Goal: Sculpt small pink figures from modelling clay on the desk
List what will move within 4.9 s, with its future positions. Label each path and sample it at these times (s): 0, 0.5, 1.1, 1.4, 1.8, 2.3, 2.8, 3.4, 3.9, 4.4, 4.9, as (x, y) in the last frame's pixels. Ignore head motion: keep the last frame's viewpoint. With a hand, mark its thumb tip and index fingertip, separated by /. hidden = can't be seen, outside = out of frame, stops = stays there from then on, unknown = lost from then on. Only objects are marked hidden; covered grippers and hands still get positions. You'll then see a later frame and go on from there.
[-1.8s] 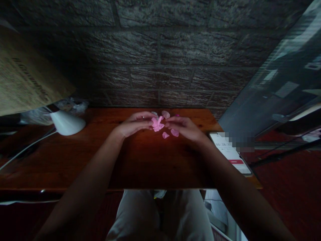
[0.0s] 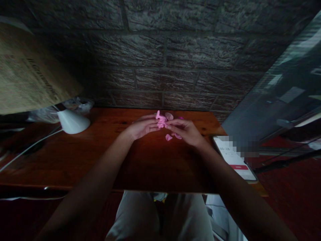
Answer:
pink clay animal figure: (161, 120) (162, 121) (162, 122) (162, 122) (162, 122) (162, 122) (162, 121) (161, 120) (155, 119) (158, 128) (159, 130)
left hand: (160, 122)/(162, 118) (161, 124)/(164, 119) (162, 125)/(165, 119) (162, 126)/(165, 119) (161, 126)/(165, 119) (161, 125)/(164, 117) (162, 125)/(165, 117) (161, 124)/(164, 115) (157, 123)/(157, 114) (158, 132)/(160, 126) (158, 133)/(161, 128)
right hand: (167, 128)/(164, 126) (166, 130)/(163, 128) (166, 133)/(162, 129) (166, 131)/(163, 129) (167, 130)/(164, 127) (167, 131)/(164, 125) (167, 129)/(164, 127) (167, 128)/(165, 124) (171, 127)/(169, 124) (169, 131)/(167, 132) (169, 131)/(167, 133)

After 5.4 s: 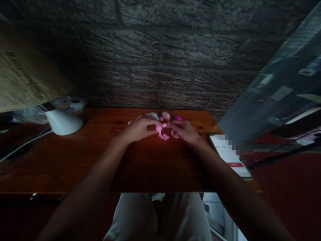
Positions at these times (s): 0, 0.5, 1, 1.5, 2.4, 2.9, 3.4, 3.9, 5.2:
pink clay animal figure: (160, 129) (163, 129) (162, 126) (156, 128) (156, 129) (155, 128) (155, 128) (156, 129) (156, 120)
left hand: (160, 133)/(164, 130) (162, 129)/(167, 129) (162, 129)/(165, 126) (157, 129)/(158, 128) (157, 128)/(158, 126) (155, 125)/(156, 124) (153, 121)/(153, 117) (155, 128)/(155, 122) (156, 114)/(159, 115)
right hand: (167, 125)/(164, 127) (168, 123)/(166, 125) (169, 121)/(167, 122) (169, 122)/(167, 124) (168, 123)/(167, 125) (168, 123)/(167, 125) (169, 124)/(167, 126) (168, 127)/(166, 130) (161, 131)/(160, 129)

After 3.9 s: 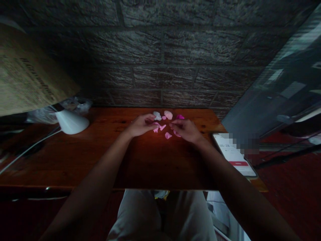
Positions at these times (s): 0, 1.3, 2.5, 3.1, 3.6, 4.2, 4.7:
pink clay animal figure: (158, 127) (158, 118) (160, 118) (160, 118) (160, 118) (157, 116) (159, 121)
left hand: (158, 126)/(157, 120) (157, 112)/(161, 113) (159, 113)/(163, 113) (159, 113)/(164, 114) (159, 113)/(163, 114) (156, 111)/(160, 111) (156, 117)/(159, 114)
right hand: (170, 125)/(168, 128) (163, 129)/(162, 127) (163, 127)/(162, 124) (163, 128)/(162, 125) (163, 130)/(163, 124) (165, 129)/(166, 120) (168, 121)/(162, 124)

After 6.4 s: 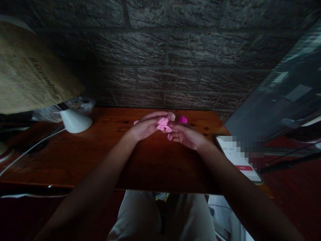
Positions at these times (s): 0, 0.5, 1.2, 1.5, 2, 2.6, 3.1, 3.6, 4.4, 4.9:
pink clay animal figure: (164, 124) (169, 118) (169, 118) (169, 117) (169, 118) (170, 118) (170, 119) (168, 118) stops
left hand: (162, 120)/(167, 115) (161, 115)/(163, 114) (168, 123)/(168, 116) (168, 123)/(169, 114) (168, 123)/(169, 116) (169, 123)/(170, 118) (169, 123)/(169, 118) (167, 121)/(167, 117) stops
right hand: (169, 126)/(166, 126) (172, 121)/(172, 122) (172, 119)/(169, 122) (171, 122)/(169, 123) (170, 122)/(168, 125) (171, 126)/(171, 128) (171, 124)/(172, 127) (172, 122)/(173, 126) (170, 126)/(170, 122) (170, 124)/(170, 122)

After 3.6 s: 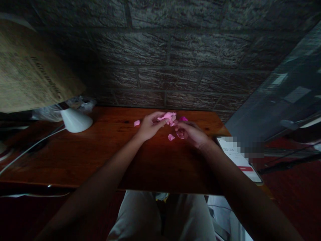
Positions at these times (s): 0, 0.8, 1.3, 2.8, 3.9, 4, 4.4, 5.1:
right hand: (173, 122)/(174, 126) (171, 126)/(171, 122) (171, 124)/(171, 122) (172, 122)/(171, 119) (172, 124)/(172, 121) (172, 124)/(172, 121) (171, 126)/(170, 121) (173, 122)/(172, 125)

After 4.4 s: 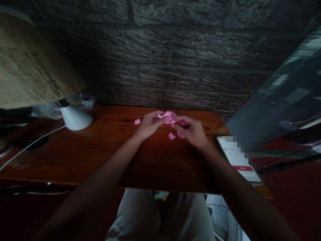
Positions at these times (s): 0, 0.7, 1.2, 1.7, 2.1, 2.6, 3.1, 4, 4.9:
right hand: (172, 125)/(171, 120) (174, 121)/(173, 125) (174, 122)/(173, 125) (172, 125)/(171, 125) (173, 124)/(173, 125) (174, 124)/(174, 125) (174, 124)/(173, 126) (174, 122)/(174, 122) (174, 123)/(174, 124)

